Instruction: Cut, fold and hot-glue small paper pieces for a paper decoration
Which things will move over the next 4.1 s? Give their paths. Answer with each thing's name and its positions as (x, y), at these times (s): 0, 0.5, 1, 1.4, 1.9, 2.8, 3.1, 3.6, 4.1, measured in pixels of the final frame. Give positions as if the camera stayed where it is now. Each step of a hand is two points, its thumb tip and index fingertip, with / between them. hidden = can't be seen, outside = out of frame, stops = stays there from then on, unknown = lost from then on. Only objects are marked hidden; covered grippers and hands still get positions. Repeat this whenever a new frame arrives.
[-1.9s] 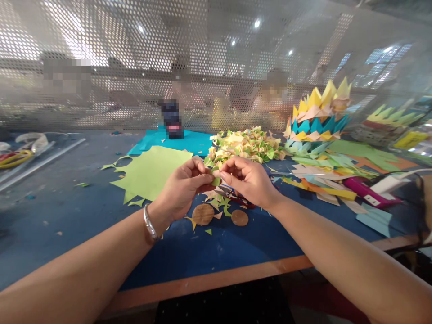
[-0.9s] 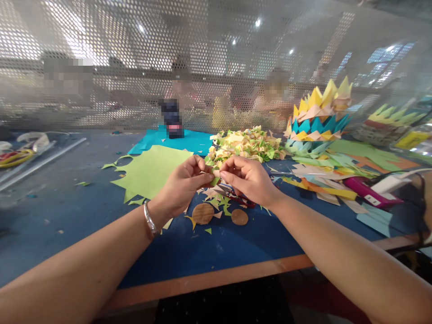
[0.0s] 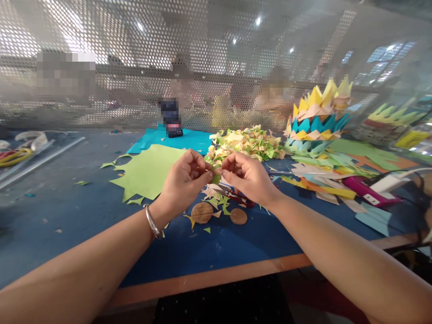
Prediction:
left hand: (218, 174)/(202, 169) (216, 169)/(204, 168) (216, 172)/(204, 163) (220, 173)/(204, 161) (218, 174)/(202, 162) (217, 176)/(203, 167) (216, 176)/(203, 168) (217, 177)/(208, 169) (217, 176)/(212, 171)
right hand: (219, 176)/(224, 173) (219, 177)/(225, 178) (219, 177)/(224, 178) (220, 177)/(223, 178) (221, 178)/(225, 179) (219, 179)/(225, 180) (219, 179)/(225, 181) (221, 174)/(225, 182) (220, 168)/(226, 177)

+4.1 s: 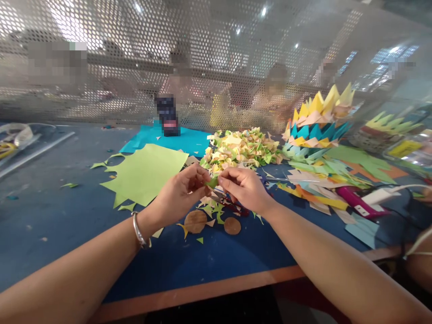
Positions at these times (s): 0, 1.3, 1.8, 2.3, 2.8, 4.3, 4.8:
small green paper piece: (213, 182) (204, 172) (208, 174) (217, 184) (218, 186) hidden (222, 187)
blue hot glue gun: hidden (267, 177) (277, 168) (268, 180) (264, 186) (265, 192) (265, 192)
left hand: (212, 188)/(208, 183) (204, 178)/(198, 175) (207, 179)/(199, 178) (213, 188)/(210, 188) (216, 190)/(211, 190) unknown
right hand: (216, 180)/(222, 189) (269, 189)/(270, 185) (272, 183)/(271, 185) (258, 196)/(262, 202) (257, 201)/(260, 208) (262, 206)/(267, 216) (263, 204)/(267, 216)

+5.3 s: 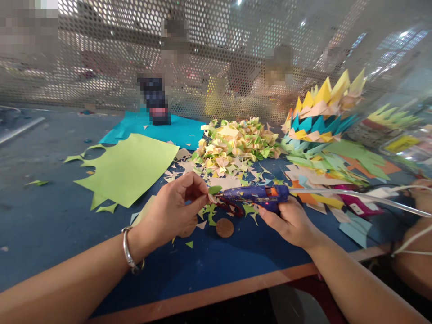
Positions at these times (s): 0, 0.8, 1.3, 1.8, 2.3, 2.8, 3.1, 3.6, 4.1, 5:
small green paper piece: (215, 190) (214, 190) (213, 188) (209, 183) (209, 185) (207, 183) (208, 187) (210, 193) (212, 199) (212, 198)
blue hot glue gun: (262, 194) (262, 195) (262, 195) (261, 191) (256, 190) (249, 186) (243, 188) hidden hidden hidden
left hand: (209, 196)/(205, 196) (211, 196)/(206, 197) (210, 195)/(205, 196) (209, 189)/(203, 181) (209, 191)/(203, 187) (208, 190)/(201, 184) (209, 193)/(203, 189) (210, 198)/(205, 193) (213, 199)/(208, 188) (211, 198)/(207, 188)
right hand: (260, 208)/(264, 221) (259, 208)/(263, 219) (259, 209)/(263, 220) (255, 208)/(260, 216) (252, 204)/(252, 205) (249, 193)/(258, 201) (253, 194)/(256, 192) (215, 200)/(216, 196) (218, 200)/(217, 204) (217, 204)/(217, 206)

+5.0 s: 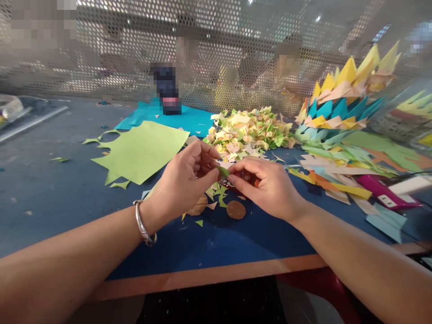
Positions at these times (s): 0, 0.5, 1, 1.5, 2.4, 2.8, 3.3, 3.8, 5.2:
left hand: (222, 172)/(218, 161) (220, 173)/(220, 156) (223, 173)/(219, 148) (221, 172)/(221, 151) (227, 173)/(218, 141) (226, 171)/(219, 141) (227, 169)/(223, 137) (226, 170)/(222, 135) (230, 173)/(221, 145)
right hand: (229, 178)/(229, 181) (226, 178)/(227, 182) (227, 177)/(228, 182) (230, 177)/(229, 181) (235, 171)/(236, 178) (235, 173)/(236, 179) (236, 173)/(236, 178) (235, 173)/(236, 178) (236, 177)/(227, 174)

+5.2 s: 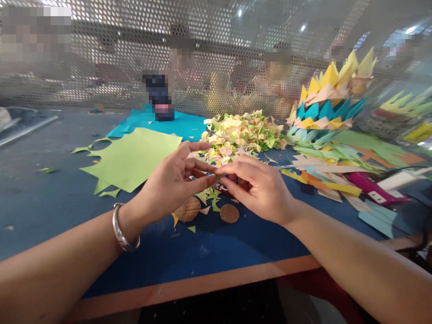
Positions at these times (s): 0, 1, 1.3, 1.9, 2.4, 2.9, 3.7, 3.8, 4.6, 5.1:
small green paper piece: (218, 176) (212, 177) (210, 173) (200, 156) (196, 152) (190, 147) (205, 166) (205, 165) (201, 167) (202, 171)
blue hot glue gun: hidden hidden (232, 181) (249, 178) (250, 176) (261, 137) (283, 119) (286, 116) (252, 156) (249, 162)
left hand: (219, 177)/(211, 149) (210, 177)/(210, 152) (209, 173)/(203, 150) (194, 157)/(185, 148) (189, 153)/(181, 148) (184, 149)/(173, 142) (202, 166)/(195, 155) (202, 165)/(195, 154) (200, 167)/(193, 158) (202, 169)/(199, 167)
right hand: (226, 180)/(216, 178) (223, 181)/(218, 177) (231, 170)/(229, 171) (248, 184)/(266, 186) (256, 187)/(263, 185) (266, 154)/(276, 157) (284, 137)/(273, 147) (285, 138)/(275, 146) (244, 174)/(254, 182) (242, 176)/(238, 177)

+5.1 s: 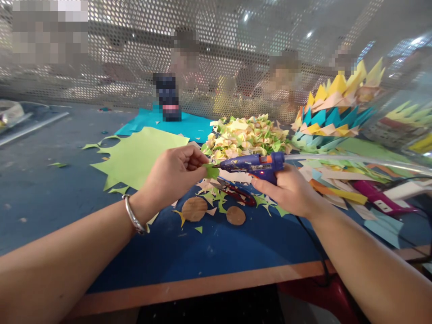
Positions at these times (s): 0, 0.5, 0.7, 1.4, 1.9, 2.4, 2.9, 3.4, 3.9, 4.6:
small green paper piece: (211, 172) (212, 172) (212, 172) (212, 173) (212, 174) (215, 171) (217, 170) (228, 176) (228, 181) (228, 181)
blue hot glue gun: (258, 165) (257, 166) (257, 166) (257, 167) (258, 165) (259, 161) (249, 168) (242, 166) stops
left hand: (212, 170)/(209, 168) (212, 172)/(209, 170) (212, 172)/(208, 170) (212, 173)/(208, 170) (213, 174)/(208, 169) (212, 170)/(208, 169) (214, 169)/(209, 169) (224, 178)/(221, 177) (229, 184)/(225, 181) (227, 185)/(219, 192)
right hand: (251, 179)/(246, 180) (250, 180)/(240, 176) (251, 180)/(241, 176) (253, 181)/(249, 185) (254, 180)/(247, 180) (249, 171)/(264, 181) (250, 168)/(262, 177) (237, 182)/(241, 190) (237, 187)/(239, 194) (235, 188)/(237, 194)

